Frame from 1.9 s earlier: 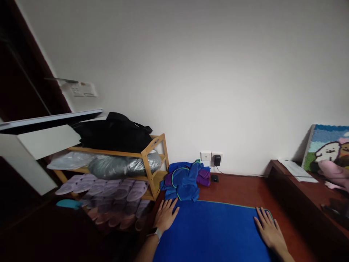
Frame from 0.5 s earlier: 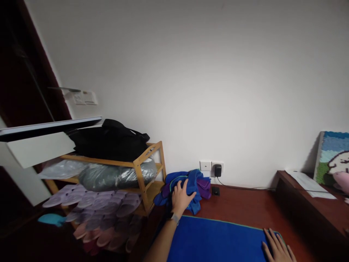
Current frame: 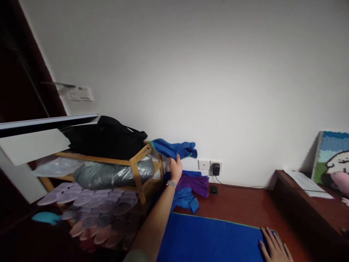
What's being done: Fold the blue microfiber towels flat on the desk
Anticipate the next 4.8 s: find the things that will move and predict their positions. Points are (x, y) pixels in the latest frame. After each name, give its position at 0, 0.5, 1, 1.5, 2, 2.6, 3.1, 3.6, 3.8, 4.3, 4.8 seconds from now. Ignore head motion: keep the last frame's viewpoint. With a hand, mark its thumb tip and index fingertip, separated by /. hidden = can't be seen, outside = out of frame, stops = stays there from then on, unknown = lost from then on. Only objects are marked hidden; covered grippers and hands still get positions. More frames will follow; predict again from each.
crumpled blue towel: (174, 150) (183, 182) stops
crumpled blue towel: (185, 201) (184, 203) (181, 200) (180, 196) (180, 201) stops
left hand: (179, 160)/(178, 159) (181, 203)/(177, 202) (180, 205)/(177, 198) (196, 202)/(196, 198) (170, 231)/(170, 216) (170, 227)/(169, 211) (170, 223)/(169, 209) (170, 221)/(169, 208) (170, 220)/(169, 209) (166, 261)/(168, 239) (165, 259)/(167, 238)

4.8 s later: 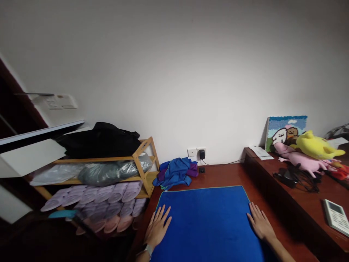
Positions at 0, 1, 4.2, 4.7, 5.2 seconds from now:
flat blue towel with green trim: (207, 221) (207, 221) (183, 226) (178, 221) (159, 225)
left hand: (170, 217)/(170, 206) (168, 247)/(166, 229) unknown
right hand: (248, 214)/(247, 204) (254, 236)/(254, 221) (160, 199)/(162, 194) (156, 202)/(158, 200) (194, 175)/(193, 174)

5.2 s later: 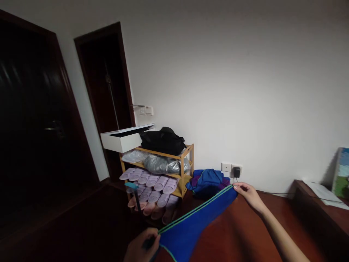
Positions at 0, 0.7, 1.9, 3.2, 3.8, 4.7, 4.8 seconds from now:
flat blue towel with green trim: (195, 222) outside (241, 244) (241, 250) (241, 249) (238, 239) (238, 239)
left hand: (159, 235)/(157, 238) (195, 212)/(191, 216) (223, 260)/(226, 243) outside/(237, 253) outside/(248, 261) (251, 224)/(251, 215) (240, 219)/(240, 210)
right hand: (235, 187)/(232, 186) (347, 252)/(334, 240) outside/(256, 253) (260, 256)/(266, 245) (256, 233)/(257, 223) (256, 228)/(258, 219) (255, 226)/(259, 218)

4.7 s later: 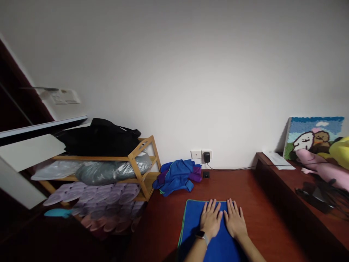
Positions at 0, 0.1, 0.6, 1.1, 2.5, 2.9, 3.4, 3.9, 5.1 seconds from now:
left hand: (220, 212)/(221, 201) (210, 210)/(210, 199) (195, 198)/(197, 191) (229, 211)/(228, 199) (224, 227)/(220, 210) (193, 223)/(188, 209) (232, 241)/(229, 221) (195, 253)/(187, 233) outside/(188, 253)
right hand: (225, 213)/(228, 202) (224, 211)/(228, 200) (221, 202)/(225, 193) (225, 210)/(225, 199) (228, 221)/(229, 209) (228, 221)/(230, 209) (229, 232)/(229, 218) (229, 228)/(232, 215) outside/(235, 244)

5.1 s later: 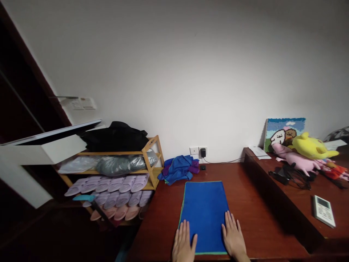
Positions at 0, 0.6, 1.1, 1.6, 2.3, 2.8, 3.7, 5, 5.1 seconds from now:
left hand: (195, 236)/(190, 220) (213, 231)/(211, 215) (191, 215)/(186, 205) (189, 218)/(185, 206) (192, 203)/(187, 195) (190, 203)/(186, 193) (212, 190)/(211, 183) (202, 191)/(198, 183) (193, 191)/(190, 184)
right hand: (222, 225)/(225, 213) (225, 239)/(226, 226) (224, 238)/(226, 225) (216, 203)/(219, 195) (217, 205)/(220, 196) (216, 190)/(219, 184) (217, 192)/(219, 185) (215, 188)/(217, 182) (215, 188)/(217, 182)

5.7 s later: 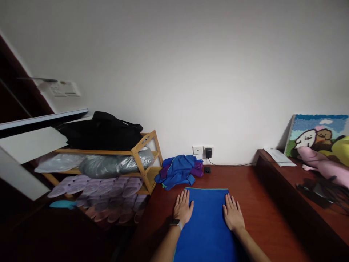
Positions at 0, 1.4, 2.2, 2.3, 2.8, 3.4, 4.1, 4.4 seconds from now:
left hand: (191, 201)/(188, 190) (194, 215)/(189, 203) (196, 231)/(190, 215) (197, 231)/(191, 215) (217, 238)/(215, 219) outside/(188, 240) (233, 252)/(231, 232) (193, 261)/(189, 239)
right hand: (223, 206)/(226, 196) (225, 219)/(228, 207) (226, 220)/(229, 209) (226, 224)/(229, 211) (228, 241)/(229, 225) (229, 243)/(232, 226) (230, 261)/(230, 242) (229, 261)/(233, 241)

